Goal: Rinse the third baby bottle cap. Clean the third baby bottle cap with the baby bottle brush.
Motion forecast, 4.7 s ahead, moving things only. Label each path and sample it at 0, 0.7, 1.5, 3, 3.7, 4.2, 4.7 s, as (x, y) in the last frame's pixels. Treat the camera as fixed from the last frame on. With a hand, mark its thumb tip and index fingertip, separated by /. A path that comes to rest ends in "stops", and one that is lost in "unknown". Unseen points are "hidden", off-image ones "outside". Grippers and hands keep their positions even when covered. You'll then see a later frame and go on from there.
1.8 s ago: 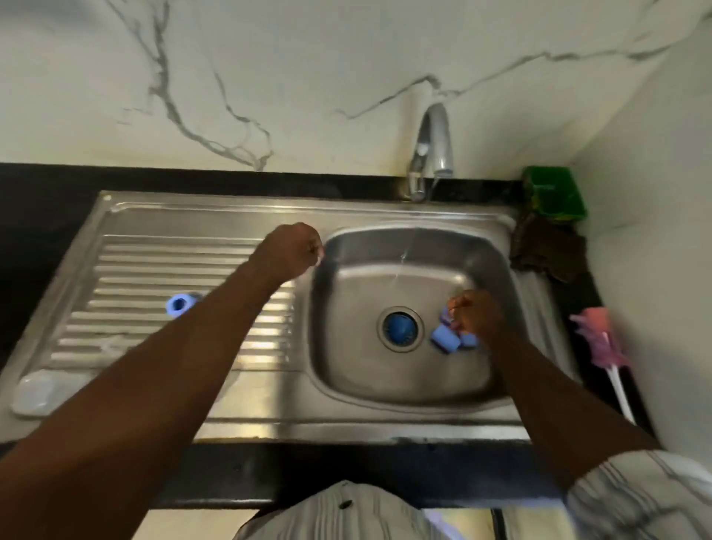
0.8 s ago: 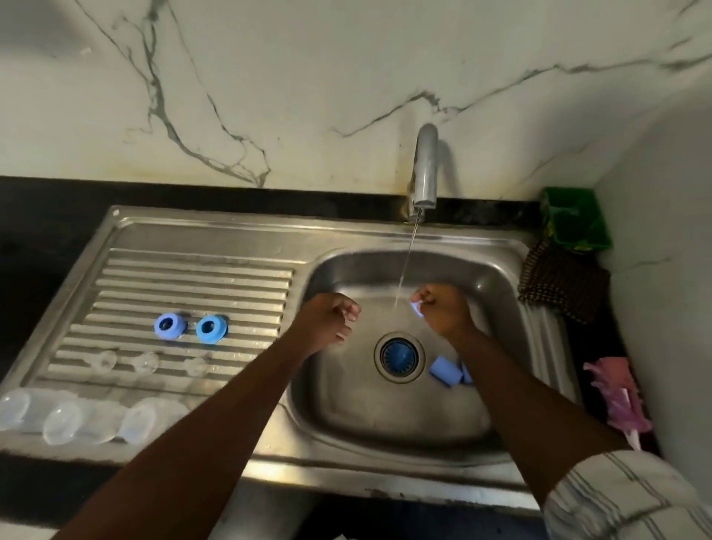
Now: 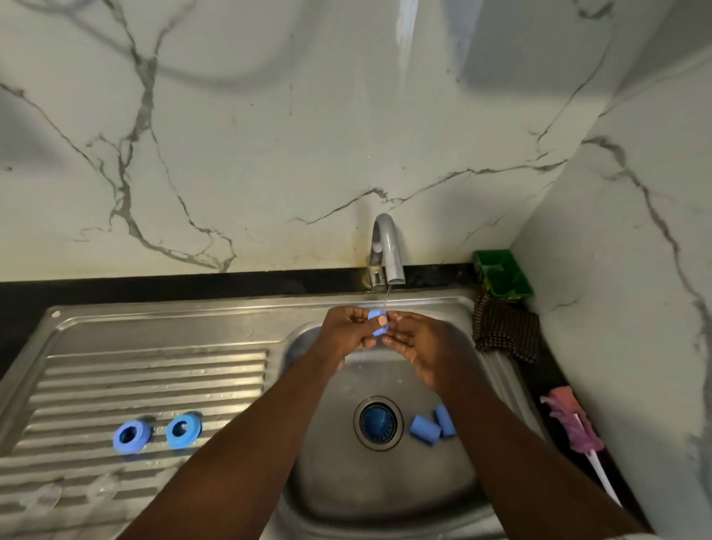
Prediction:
periwinkle bottle cap ring: (378, 322) (381, 313) (382, 332) (443, 415) (405, 384) (392, 380) (393, 382)
pink sponge bottle brush with white handle: (578, 429) (578, 429) (578, 429) (579, 427) (422, 364) (397, 346) (396, 346)
left hand: (387, 319)/(381, 320) (382, 311)/(381, 305) (346, 322)/(350, 317) (428, 389)/(442, 414) (397, 372)/(407, 365) (378, 368)/(393, 365) (382, 367)/(397, 364)
right hand: (396, 322)/(385, 317) (378, 324)/(382, 303) (384, 354)/(379, 328) (609, 485)/(610, 475) (466, 419)/(468, 422) (430, 402)/(435, 432) (432, 404)/(423, 392)

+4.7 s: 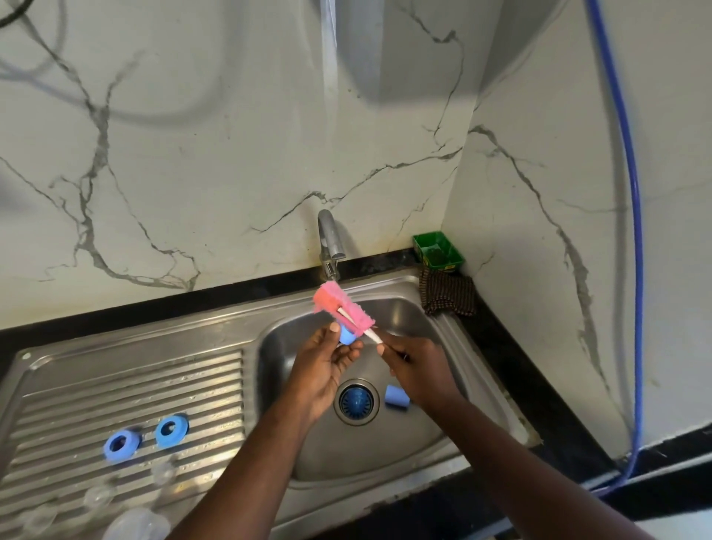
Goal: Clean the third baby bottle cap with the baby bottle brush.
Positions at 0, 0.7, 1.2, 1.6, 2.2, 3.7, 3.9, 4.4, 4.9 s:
periwinkle bottle cap ring: (347, 334) (345, 329) (352, 333) (353, 328) (352, 315) (344, 320) (338, 321) (325, 330) (322, 330)
pink sponge bottle brush with white handle: (348, 312) (361, 313) (367, 314) (373, 314) (376, 306) (397, 303) (382, 312) (370, 335) (358, 337)
left hand: (337, 326)/(350, 323) (349, 338)/(339, 310) (345, 345)/(309, 303) (345, 330)/(337, 304) (349, 318)/(354, 312) (350, 327)/(336, 303) (353, 335)/(329, 300) (337, 338)/(330, 320) (323, 323)/(328, 315)
right hand: (382, 347)/(374, 339) (395, 339)/(385, 325) (398, 340)/(391, 329) (404, 345)/(388, 344) (404, 349)/(389, 341) (428, 340)/(415, 329) (416, 347)/(414, 334) (418, 341)/(401, 326) (401, 347)/(383, 325)

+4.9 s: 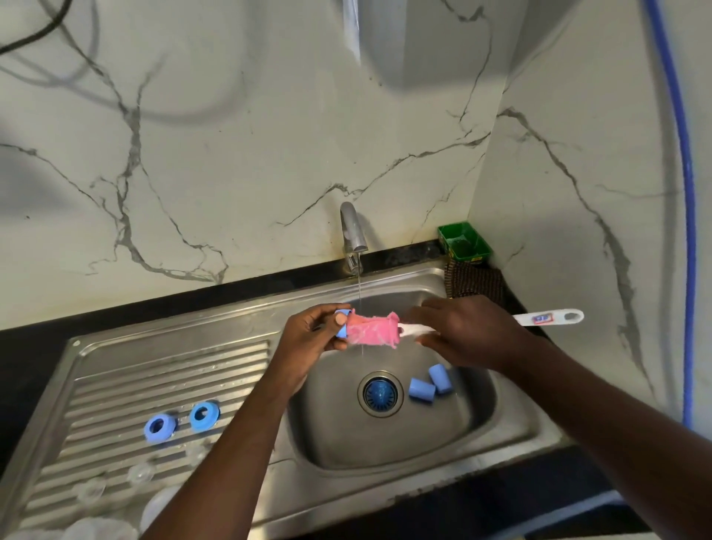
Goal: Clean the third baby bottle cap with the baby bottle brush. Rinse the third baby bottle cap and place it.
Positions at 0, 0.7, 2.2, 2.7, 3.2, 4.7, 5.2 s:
periwinkle bottle cap ring: (343, 323) (335, 299) (374, 298) (383, 311) (390, 335) (357, 292) (358, 299)
pink sponge bottle brush with white handle: (378, 330) (371, 307) (410, 310) (417, 323) (485, 324) (526, 338) (526, 338)
left hand: (343, 316)/(349, 307) (341, 307)/(337, 289) (382, 315)/(374, 286) (391, 325)/(380, 300) (390, 341)/(389, 325) (352, 294)/(353, 282) (355, 299)/(356, 295)
right hand: (423, 340)/(404, 318) (404, 328)/(412, 321) (435, 322)/(439, 310) (435, 334)/(443, 337) (508, 350)/(511, 360) (358, 300)/(354, 292) (362, 311)/(360, 307)

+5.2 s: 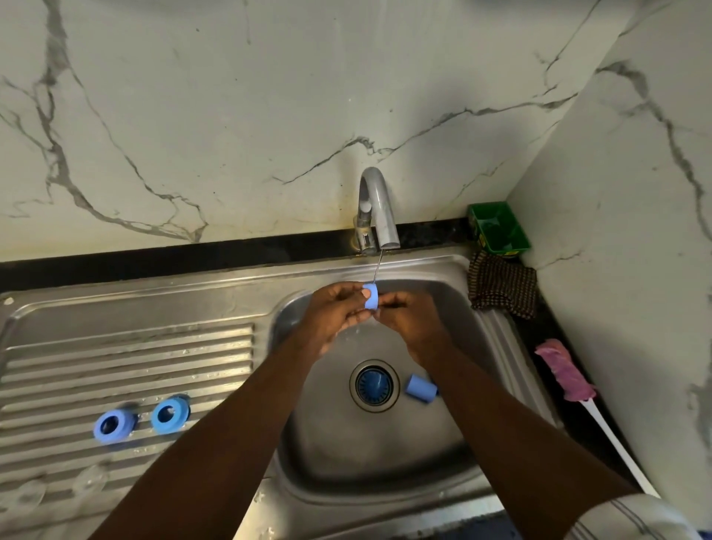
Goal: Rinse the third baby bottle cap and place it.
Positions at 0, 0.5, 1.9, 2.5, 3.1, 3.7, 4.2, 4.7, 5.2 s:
periwinkle bottle cap ring: (370, 295) (370, 298) (371, 292) (375, 287) (377, 292) (367, 302) (368, 291) (381, 284) (375, 316)
left hand: (367, 295)/(367, 288) (365, 316)/(369, 296) (372, 294)/(365, 288) (345, 295)/(354, 296) (365, 302)/(371, 289) (359, 293)/(360, 292) (362, 295)/(361, 281) (369, 295)/(372, 286) (359, 311)/(363, 308)
right hand: (373, 310)/(371, 304) (372, 295)/(371, 289) (369, 309)/(373, 288) (369, 302)/(371, 281) (371, 305)/(371, 285) (359, 306)/(364, 304) (356, 302)/(369, 288) (371, 296)/(375, 288) (377, 303)/(377, 316)

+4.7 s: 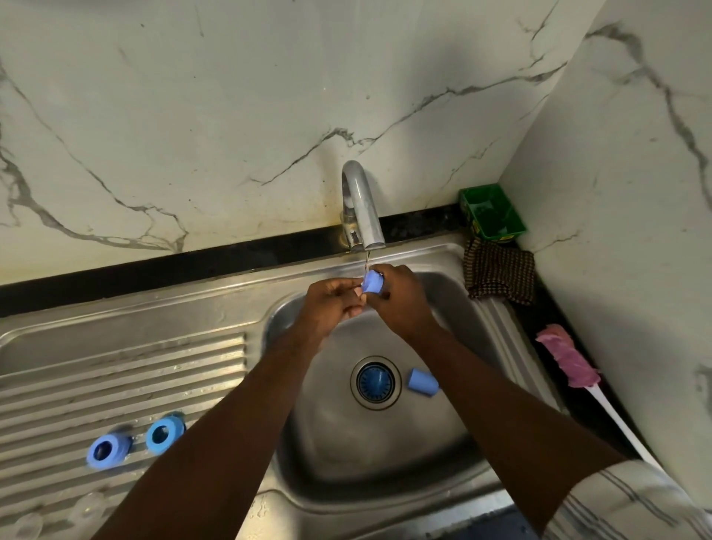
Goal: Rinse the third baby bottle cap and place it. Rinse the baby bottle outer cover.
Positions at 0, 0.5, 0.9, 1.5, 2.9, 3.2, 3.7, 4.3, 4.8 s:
periwinkle bottle cap ring: (373, 282) (369, 315) (365, 344) (156, 420) (40, 479) stops
translucent blue bottle outer cover: (375, 382) (375, 382) (375, 382) (375, 382) (375, 382) (375, 382) (373, 385) (363, 292) (378, 285)
left hand: (361, 294)/(363, 284) (352, 312)/(355, 308) (371, 361)/(363, 337) (152, 449)/(147, 410) (258, 386)/(253, 387) (328, 397)/(332, 395) (343, 437)/(347, 428) (337, 310)/(341, 296) (377, 300)/(368, 275)
right hand: (363, 295)/(367, 286) (369, 302)/(371, 316) (356, 326)/(376, 348) (257, 387)/(256, 389) (426, 358)/(418, 362) (413, 367)/(407, 370) (378, 382)/(380, 377) (363, 308)/(365, 280) (381, 309)/(386, 281)

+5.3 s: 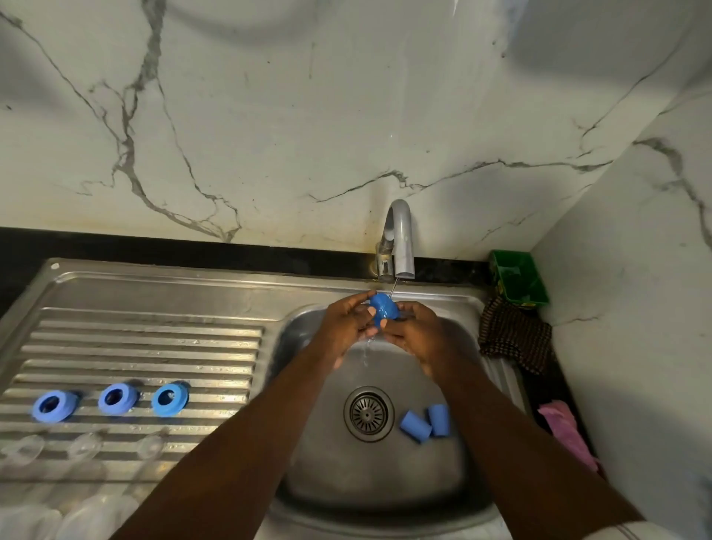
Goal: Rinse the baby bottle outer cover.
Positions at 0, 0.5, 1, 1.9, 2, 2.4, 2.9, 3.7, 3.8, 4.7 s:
translucent blue bottle outer cover: (383, 308) (382, 318) (385, 324) (375, 322) (378, 321) (381, 323) (376, 319) (391, 307) (382, 315) (387, 364)
left hand: (373, 310)/(374, 294) (368, 328)/(377, 325) (357, 337)/(365, 335) (361, 315)/(365, 320) (368, 317)/(370, 314) (374, 331)/(374, 309) (372, 346)/(378, 333) (353, 319)/(364, 328) (362, 310)/(375, 327) (394, 379)/(389, 349)
right hand: (382, 325)/(387, 310) (372, 334)/(380, 309) (376, 341)/(383, 313) (380, 341)/(378, 311) (384, 339)/(379, 310) (384, 326)/(380, 317) (369, 336)/(375, 305) (381, 324)/(395, 296) (375, 332)/(387, 303) (407, 369)/(394, 353)

